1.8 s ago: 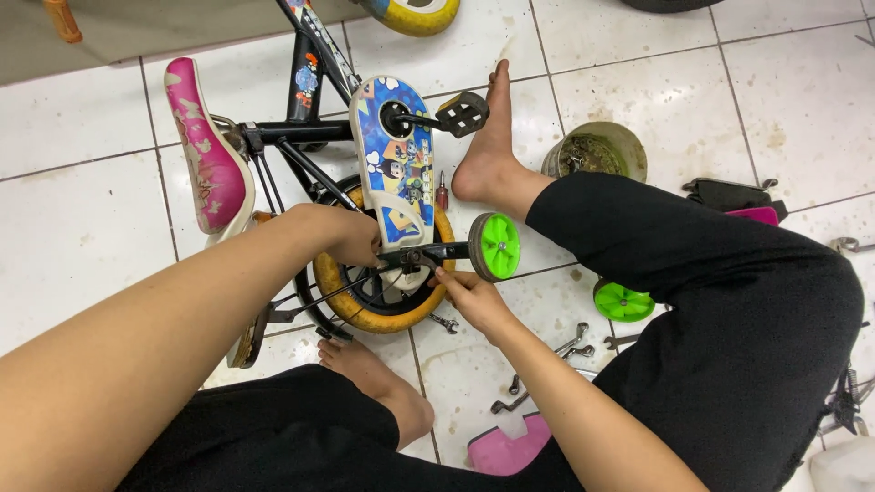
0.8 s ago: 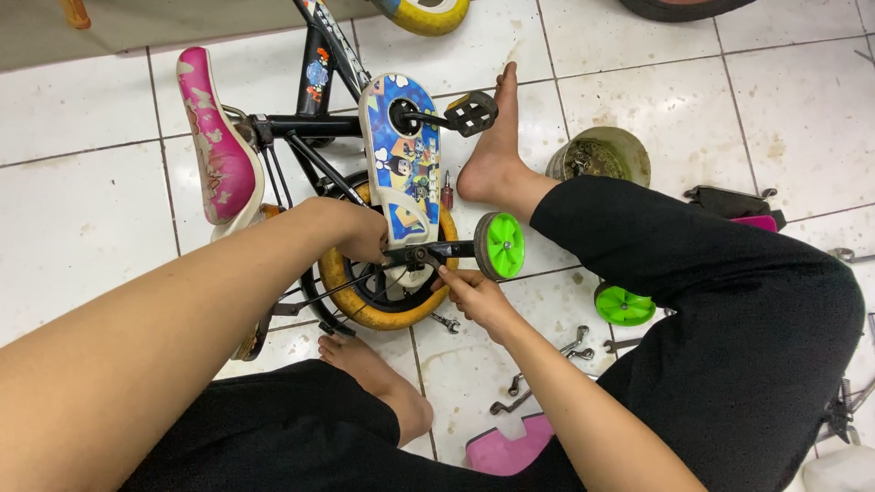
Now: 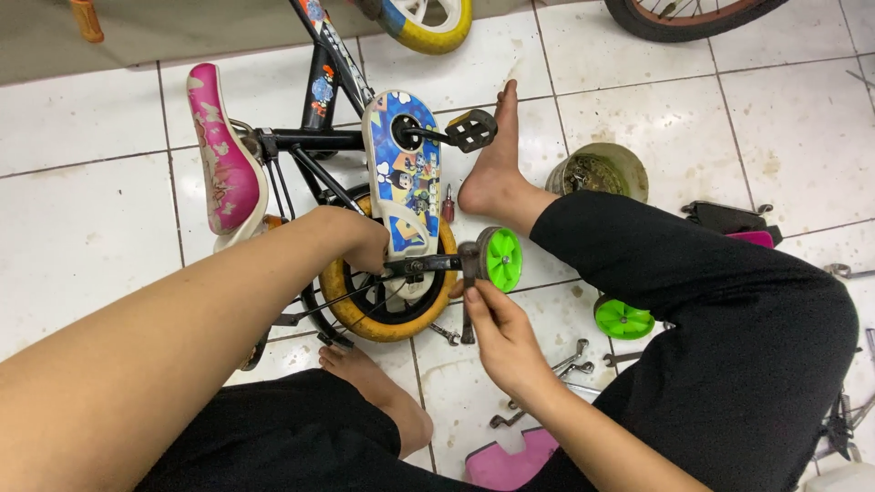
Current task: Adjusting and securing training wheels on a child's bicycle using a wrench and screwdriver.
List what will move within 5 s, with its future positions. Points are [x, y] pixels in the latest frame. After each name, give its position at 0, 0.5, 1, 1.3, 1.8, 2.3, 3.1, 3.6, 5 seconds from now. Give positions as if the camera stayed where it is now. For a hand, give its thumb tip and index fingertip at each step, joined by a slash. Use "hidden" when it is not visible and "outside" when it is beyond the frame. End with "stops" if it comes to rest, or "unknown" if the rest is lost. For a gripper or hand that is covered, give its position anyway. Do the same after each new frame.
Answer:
dark ring wrench: [468, 295] [462, 343] [464, 321] [459, 306] [465, 306] [459, 328] [467, 308] [467, 300] [462, 299]

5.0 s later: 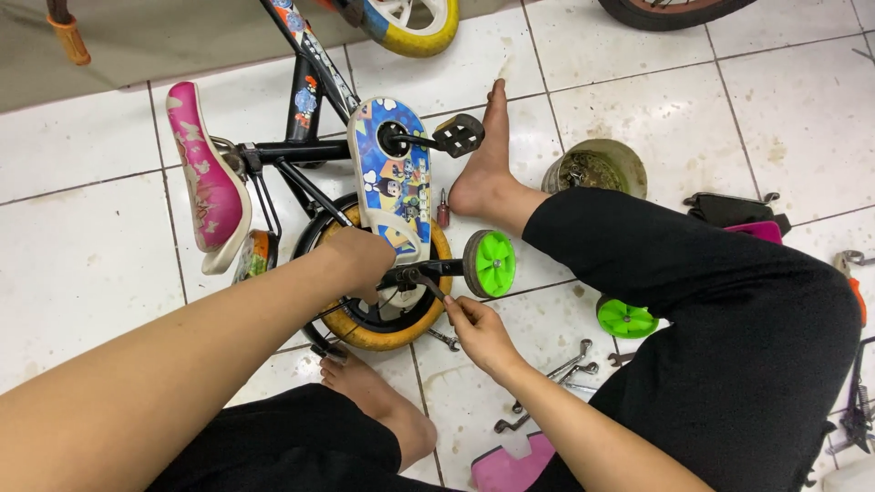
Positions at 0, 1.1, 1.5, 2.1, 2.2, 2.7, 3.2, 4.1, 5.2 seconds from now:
dark ring wrench: [457, 309] [444, 336] [450, 311] [440, 328] [422, 344] [448, 315] [462, 306] [454, 313] [429, 347]
right hand: [488, 79]/[489, 97] [470, 91]/[489, 89] [468, 103]/[492, 93] [461, 109]/[490, 93] [458, 110]/[488, 91] [495, 71]/[485, 88] [505, 71]/[481, 86] [503, 89]/[480, 93] [500, 88]/[486, 86]

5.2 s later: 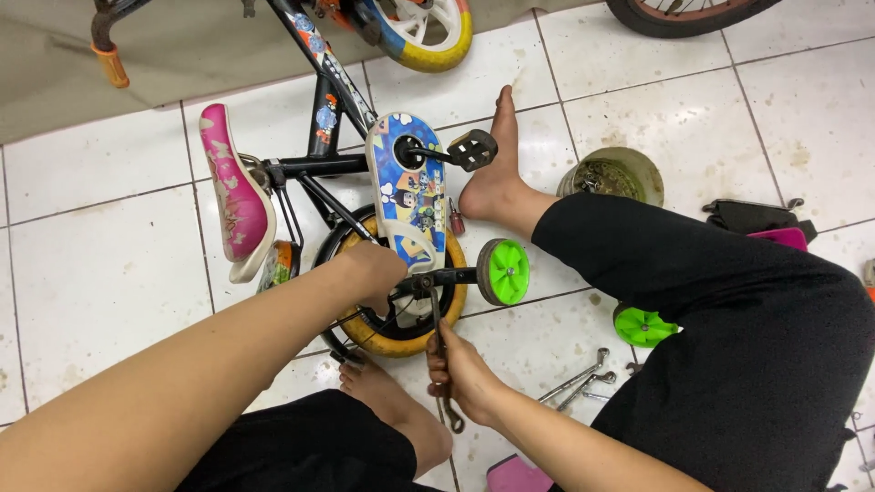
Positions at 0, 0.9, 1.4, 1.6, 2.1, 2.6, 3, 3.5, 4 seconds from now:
dark ring wrench: [440, 354] [470, 321] [463, 328] [427, 356] [437, 351] [463, 317] [461, 312] [458, 315] [463, 323]
left hand: [375, 311]/[374, 290] [374, 315]/[373, 290] [379, 310]/[375, 287] [379, 310]/[376, 287] [374, 310]/[367, 288] [406, 296]/[410, 276] [414, 278]/[414, 278] [403, 276]/[403, 277] [386, 306]/[386, 280]
right hand: [508, 100]/[495, 97] [516, 100]/[495, 103] [518, 94]/[493, 100] [521, 98]/[496, 99] [478, 121]/[504, 94] [492, 112]/[502, 93] [493, 111]/[503, 91] [459, 314]/[455, 328] [455, 307]/[452, 336]

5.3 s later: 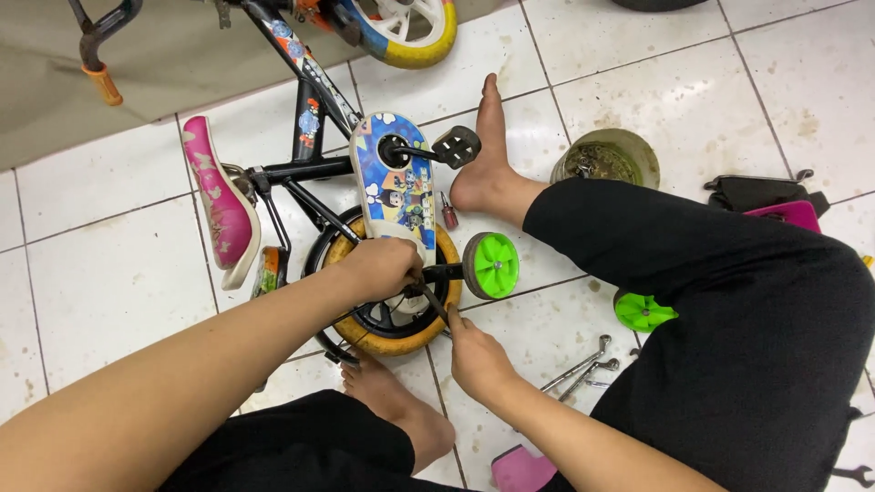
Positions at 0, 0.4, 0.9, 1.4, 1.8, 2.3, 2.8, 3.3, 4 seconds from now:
dark ring wrench: [448, 323] [419, 353] [372, 349] [367, 251] [408, 214] [449, 220] [470, 232] [444, 247] [451, 208]
left hand: [407, 281]/[410, 280] [370, 242]/[372, 230] [270, 169]/[170, 104] [271, 187]/[184, 124] [268, 182]/[183, 118] [266, 184]/[181, 118] [261, 183]/[176, 117] [267, 185]/[182, 118] [269, 187]/[181, 120]
right hand: [461, 346]/[454, 306] [417, 363]/[406, 347] [377, 355]/[384, 345] [383, 209]/[391, 195] [401, 205]/[398, 196] [444, 209]/[454, 211] [467, 195]/[465, 234] [439, 257]/[447, 249] [419, 233]/[436, 231]

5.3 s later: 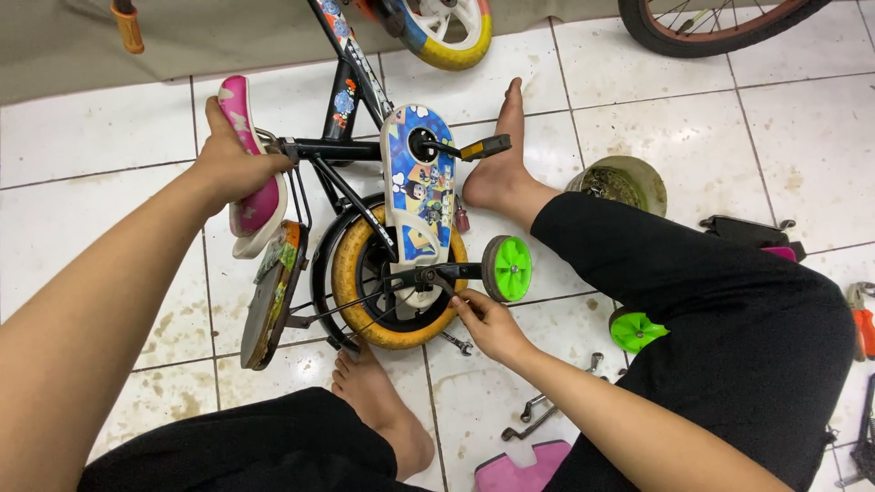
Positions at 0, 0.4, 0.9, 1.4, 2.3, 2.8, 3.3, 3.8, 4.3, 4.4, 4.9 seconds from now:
dark ring wrench: [469, 305] [479, 302] [471, 307] [429, 349] [461, 315] [428, 349] [419, 350] [455, 306] [464, 312] [462, 308] [471, 307]
left hand: [290, 163]/[219, 102] [296, 165]/[219, 117] [298, 170]/[222, 115] [298, 169]/[220, 112] [291, 170]/[216, 113] [292, 169]/[219, 113] [283, 169]/[213, 105] [295, 168]/[269, 82] [394, 291]/[378, 278] [394, 303]/[375, 289] [394, 294]/[381, 299]
right hand: [455, 300]/[451, 302] [462, 295]/[459, 293] [454, 304]/[453, 306] [439, 305]/[422, 321] [454, 293]/[451, 328] [444, 296]/[422, 333] [440, 298]/[419, 324] [447, 301]/[440, 292] [455, 300]/[449, 317] [451, 301]/[447, 318] [456, 296]/[454, 308]

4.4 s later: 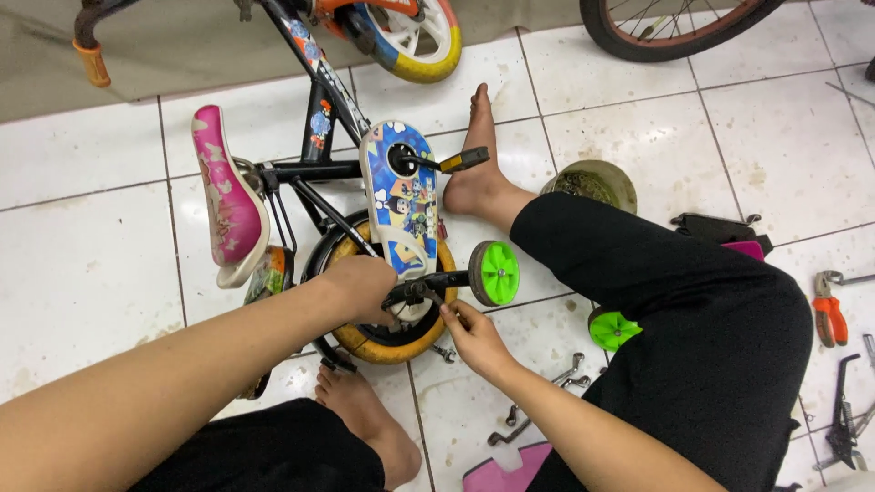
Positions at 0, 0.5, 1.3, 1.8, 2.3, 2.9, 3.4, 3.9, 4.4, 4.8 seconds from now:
dark ring wrench: [455, 316] [464, 315] [415, 362] [460, 305] [460, 307] [430, 355] [459, 318] [459, 314] [465, 313] [396, 369]
left hand: [387, 314]/[368, 302] [387, 306]/[374, 311] [381, 303]/[376, 305] [386, 298]/[371, 305] [388, 295]/[373, 303] [383, 300]/[373, 299] stops
right hand: [444, 310]/[441, 326] [449, 305]/[448, 317] [434, 306]/[419, 342] [445, 296]/[444, 319] [443, 298]/[441, 318] [437, 301]/[427, 341] [437, 307]/[439, 328] [445, 303]/[450, 332] [444, 300]/[446, 319] [424, 310]/[397, 346]

